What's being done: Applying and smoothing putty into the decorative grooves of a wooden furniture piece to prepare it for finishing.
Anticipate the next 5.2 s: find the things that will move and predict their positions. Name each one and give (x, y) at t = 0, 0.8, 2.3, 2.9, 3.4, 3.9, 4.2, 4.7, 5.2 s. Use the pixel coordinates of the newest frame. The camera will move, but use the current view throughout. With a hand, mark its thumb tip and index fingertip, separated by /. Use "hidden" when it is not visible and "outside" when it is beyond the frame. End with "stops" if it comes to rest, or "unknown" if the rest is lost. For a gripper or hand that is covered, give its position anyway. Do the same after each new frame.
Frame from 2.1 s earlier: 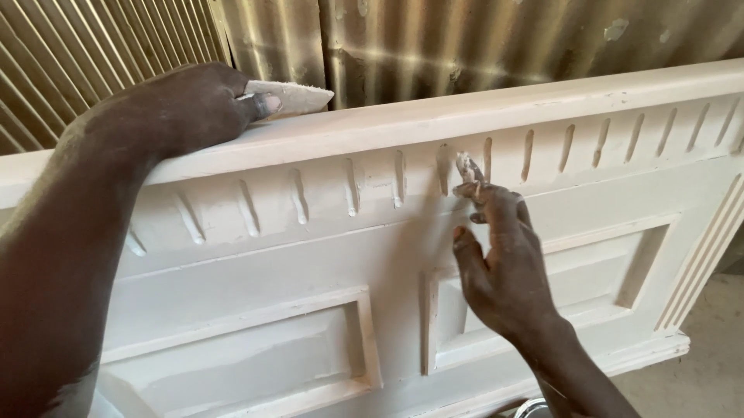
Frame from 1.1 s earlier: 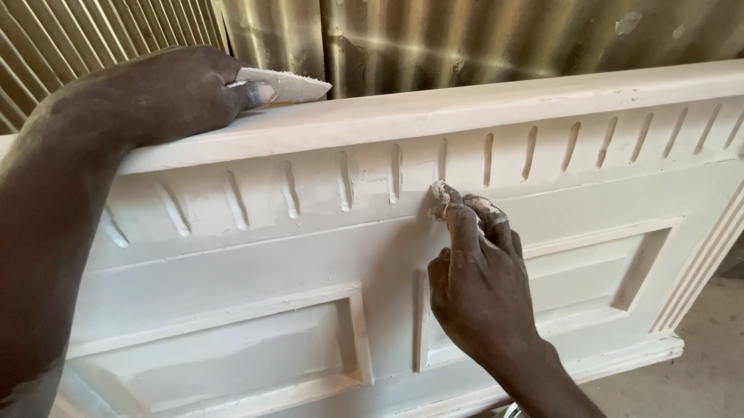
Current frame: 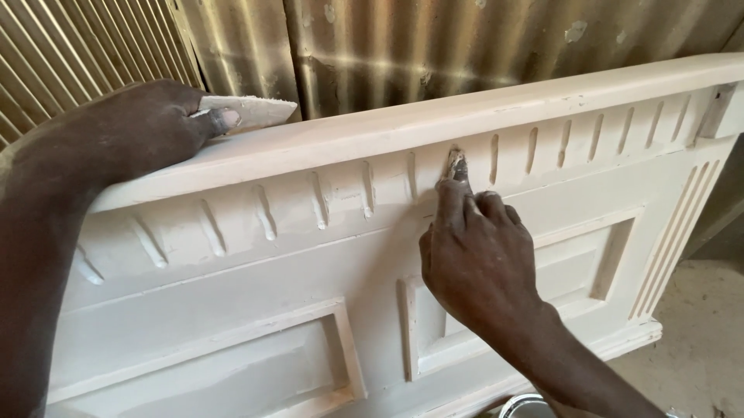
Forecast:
flat white putty scraper: (248, 113) (248, 112) (414, 207) (432, 177) (355, 194) (390, 216) (279, 325) (309, 265) (316, 271)
left hand: (233, 113)/(205, 141) (236, 113)/(202, 142) (387, 252)/(412, 283) (153, 131)/(156, 137) (167, 128)/(188, 141) (158, 126)/(173, 137) (151, 126)/(171, 133) (152, 126)/(165, 140) (28, 138)/(75, 117)
right hand: (438, 226)/(448, 199) (453, 225)/(449, 184) (422, 258)/(401, 223) (439, 190)/(455, 177) (381, 194)/(364, 179) (422, 220)/(407, 209) (282, 332)/(261, 322) (317, 284)/(319, 273) (332, 299)/(318, 274)

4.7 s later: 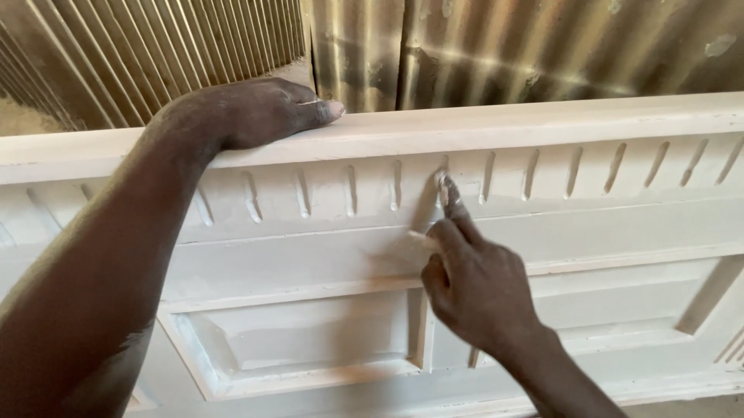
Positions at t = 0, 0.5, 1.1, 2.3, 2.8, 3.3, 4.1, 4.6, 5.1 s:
flat white putty scraper: (425, 240) (439, 246) (367, 297) (193, 196) (438, 118) (562, 78) (621, 84) stops
left hand: (341, 101)/(327, 113) (308, 102)/(318, 89) (365, 333)/(382, 304) (199, 243)/(229, 239) unknown
right hand: (432, 258)/(432, 250) (451, 272)/(440, 249) (401, 289)/(402, 285) (542, 339)/(532, 354) outside (636, 413)/(618, 408) (687, 191)/(660, 183) (610, 216)/(615, 188) (650, 215)/(638, 196)

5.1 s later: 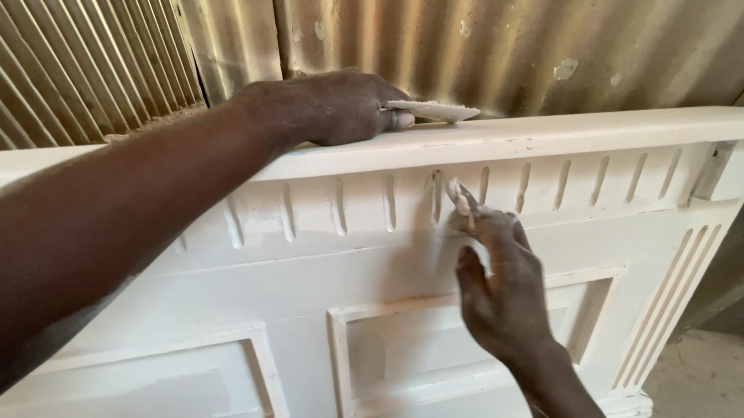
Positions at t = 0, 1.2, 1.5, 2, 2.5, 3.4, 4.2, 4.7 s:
flat white putty scraper: (432, 111) (429, 108) (429, 110) (426, 108) (427, 106) (429, 110) (420, 103) (423, 103)
left hand: (417, 119)/(415, 120) (411, 115)/(407, 120) (412, 117)/(408, 121) (411, 113)/(388, 130) (413, 113)/(390, 131) (412, 117)/(401, 121) (409, 108)/(372, 132) (414, 108)/(390, 113)
right hand: (465, 251)/(453, 229) (442, 272)/(427, 251) (442, 279)/(430, 235) (508, 246)/(505, 232) (475, 252)/(479, 224) (487, 259)/(488, 224) (526, 237)/(525, 212) (528, 277)/(520, 222)

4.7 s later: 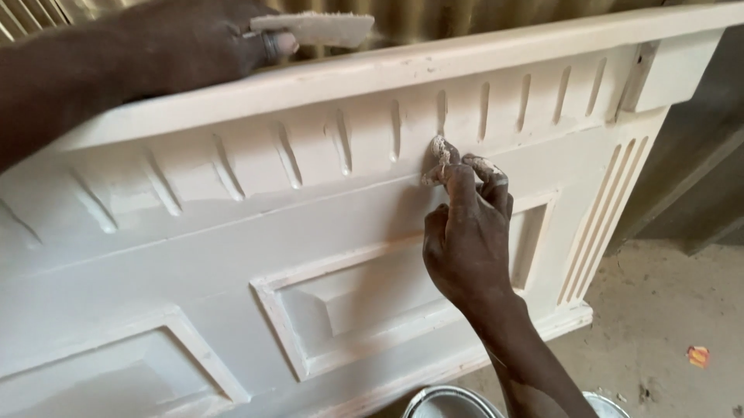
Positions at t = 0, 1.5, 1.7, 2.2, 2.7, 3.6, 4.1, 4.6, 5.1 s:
flat white putty scraper: (315, 29) (302, 23) (304, 8) (493, 205) (467, 117) (248, 213) (197, 372) (284, 405) outside
left hand: (300, 35)/(283, 46) (285, 31)/(281, 49) (283, 20)/(285, 32) (471, 272)/(469, 306) (181, 49)/(196, 84) (183, 67)/(193, 75) (152, 61)/(190, 90) (142, 63)/(186, 86) (127, 74)/(116, 38)
right hand: (454, 217)/(439, 159) (506, 195)/(497, 165) (489, 183)/(483, 136) (493, 225)/(449, 221) (476, 142)/(486, 134) (282, 250)/(263, 199) (256, 356)/(219, 342) unknown

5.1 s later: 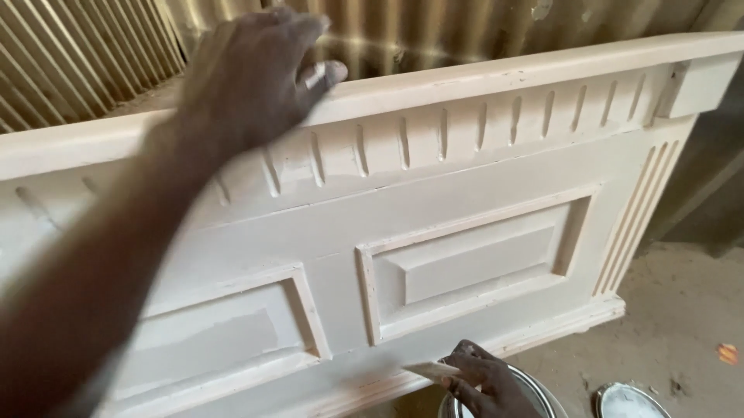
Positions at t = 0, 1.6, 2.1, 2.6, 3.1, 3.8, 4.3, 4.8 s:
flat white putty scraper: (432, 373) hidden (399, 51) (397, 56) (388, 57) (385, 55) (387, 55) (379, 56)

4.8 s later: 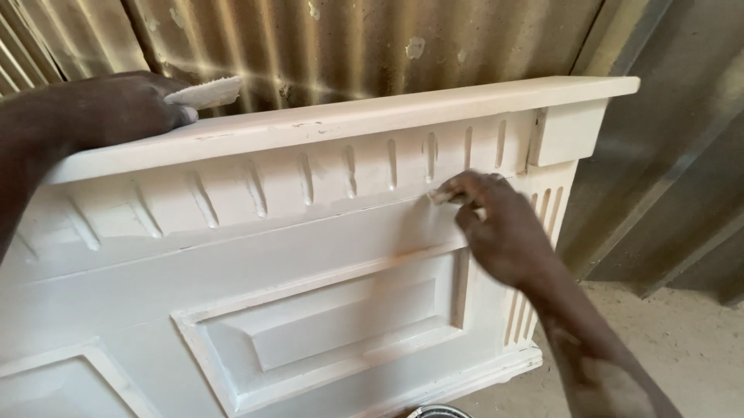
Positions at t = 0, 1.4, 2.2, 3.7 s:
flat white putty scraper: (205, 94) (203, 93) (180, 96) (182, 96)
left hand: (190, 109)/(178, 135) (200, 113)/(171, 135) (176, 115)/(179, 116) (168, 109)/(174, 126)
right hand: (464, 207)/(446, 193) (482, 209)/(481, 167) (519, 171)/(510, 146) (518, 185)/(507, 157)

